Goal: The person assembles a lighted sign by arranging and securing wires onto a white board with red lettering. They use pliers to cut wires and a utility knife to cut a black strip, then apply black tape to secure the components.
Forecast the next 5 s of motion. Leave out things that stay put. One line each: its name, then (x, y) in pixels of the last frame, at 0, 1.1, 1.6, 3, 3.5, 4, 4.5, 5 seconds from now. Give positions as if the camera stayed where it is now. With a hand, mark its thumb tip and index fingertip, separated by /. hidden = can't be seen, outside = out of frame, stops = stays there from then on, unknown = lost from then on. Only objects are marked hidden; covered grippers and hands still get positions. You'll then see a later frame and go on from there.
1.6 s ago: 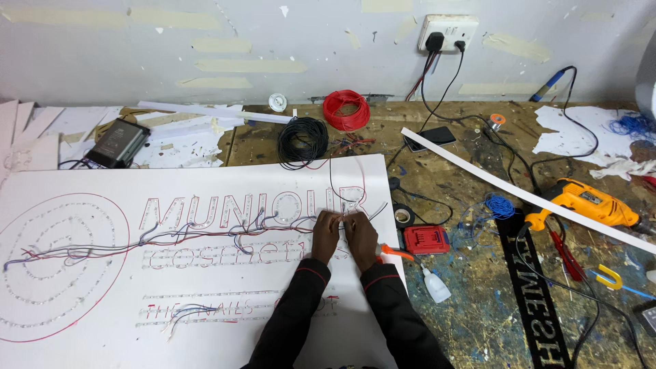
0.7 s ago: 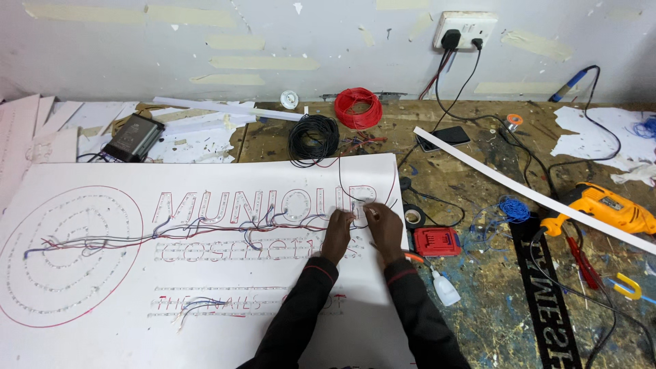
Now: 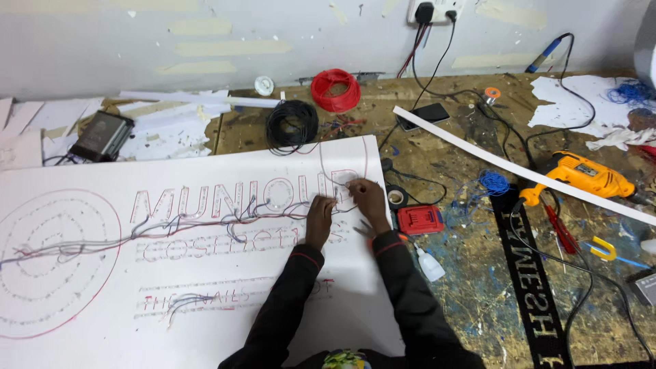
thin black wire: (326, 174) (328, 176) (325, 174) (322, 178) (320, 177) (324, 177) (324, 176) (328, 149)
right hand: (349, 188)/(351, 197) (345, 203)/(348, 203) (345, 208)/(342, 202) (339, 206)/(338, 200) (341, 201)/(342, 208) (339, 204)/(336, 204) (343, 202)/(339, 208) (369, 205)/(367, 206)

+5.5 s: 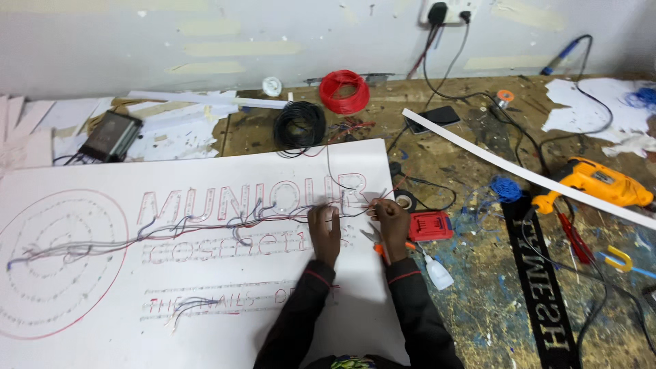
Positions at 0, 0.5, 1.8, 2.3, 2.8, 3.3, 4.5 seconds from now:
short red wire: (382, 198) (361, 207) (345, 152) (356, 149) (346, 142) stops
left hand: (336, 210)/(333, 208) (352, 205)/(353, 204) (346, 154)/(351, 151) (354, 179)/(358, 172) (342, 176)/(346, 166) (343, 179)/(350, 173) (338, 170)/(349, 166)
right hand: (376, 203)/(374, 201) (361, 207)/(366, 209) (349, 185)/(340, 185) (348, 191)/(343, 194) (343, 190)/(335, 190) (342, 190)/(334, 188) (344, 191)/(336, 195)

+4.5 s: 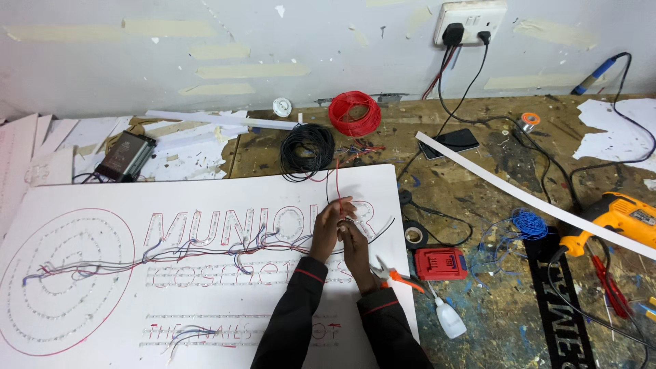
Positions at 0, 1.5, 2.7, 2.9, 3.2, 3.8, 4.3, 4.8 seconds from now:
short red wire: (337, 184) (336, 189) (346, 193) (351, 187) (331, 181) (346, 189) (342, 194) (372, 201)
left hand: (337, 203)/(350, 197) (353, 215)/(355, 209) (343, 216)/(353, 207) (345, 215)/(357, 211) (339, 208)/(350, 208) (349, 214)/(352, 213) (348, 217)/(354, 215) (362, 221)/(362, 204)
right hand: (343, 224)/(335, 227) (344, 228)/(337, 231) (343, 229)/(339, 228) (346, 230)/(341, 229) (338, 228)/(337, 221) (344, 225)/(337, 225) (347, 227)/(340, 230) (348, 229)/(344, 242)

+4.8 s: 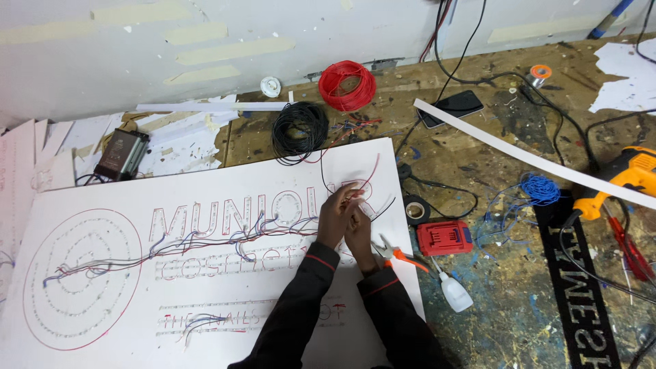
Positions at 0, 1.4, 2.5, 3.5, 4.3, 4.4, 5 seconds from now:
black electrical tape roll: (415, 210) (415, 210) (357, 284) (231, 334) (209, 333) (213, 337) (215, 336)
short red wire: (369, 177) (341, 180) (371, 242) stops
left hand: (360, 199)/(358, 181) (352, 201)/(360, 192) (322, 301)/(330, 287) (204, 321)/(221, 331) (194, 323)/(215, 312) (199, 323)/(221, 315) (200, 332)/(216, 314)
right hand: (347, 207)/(344, 221) (344, 211)/(343, 213) (351, 277)/(355, 266) (238, 339)/(231, 327) (205, 358)/(201, 334) (206, 362)/(200, 340) (211, 358)/(209, 328)

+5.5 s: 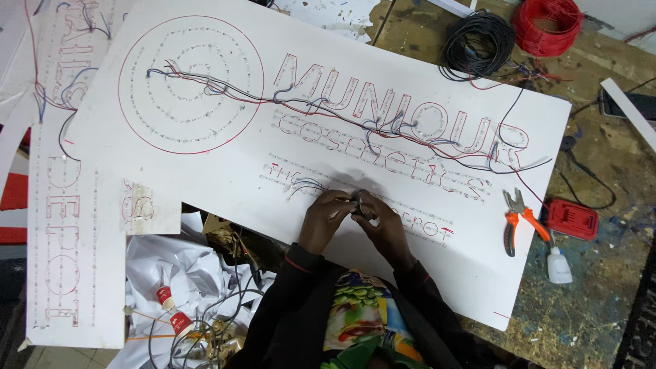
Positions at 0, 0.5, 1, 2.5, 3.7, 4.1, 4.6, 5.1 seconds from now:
black electrical tape roll: (361, 204) (360, 205) (353, 202) (255, 201) (242, 180) (251, 185) (263, 203) (304, 221)
left hand: (351, 205)/(355, 198) (349, 202)/(351, 200) (343, 197)/(343, 202) (240, 194)/(256, 188) (234, 182)/(250, 180) (234, 176)/(238, 174) (121, 158)/(129, 156) (147, 152)/(153, 154)
right hand: (353, 215)/(361, 193) (350, 216)/(358, 198) (345, 203)/(349, 191) (248, 206)/(241, 192) (244, 161)/(241, 164) (242, 186)/(244, 172) (246, 213)/(254, 196) (292, 227)/(300, 220)

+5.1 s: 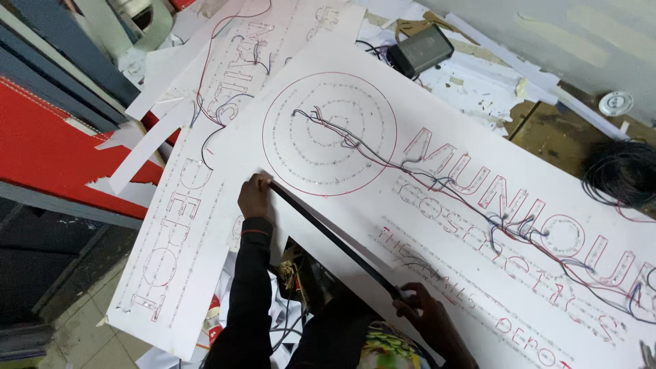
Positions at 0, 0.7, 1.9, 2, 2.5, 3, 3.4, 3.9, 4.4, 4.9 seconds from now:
black electrical tape roll: (408, 301) (382, 291) (411, 305) (416, 304) (435, 319) (481, 353) outside outside outside outside
left hand: (266, 180)/(269, 182) (271, 186)/(268, 173) (383, 303)/(372, 257) (395, 317)/(382, 266) (432, 354)/(417, 292) (454, 360)/(439, 305) outside/(468, 327) outside/(483, 338) outside/(510, 362) outside
right hand: (395, 304)/(401, 297) (375, 303)/(382, 277) (399, 295)/(408, 288) (403, 303)/(402, 288) (440, 318)/(426, 303) (481, 334)/(462, 330) (512, 336)/(486, 333) outside/(513, 355) outside outside

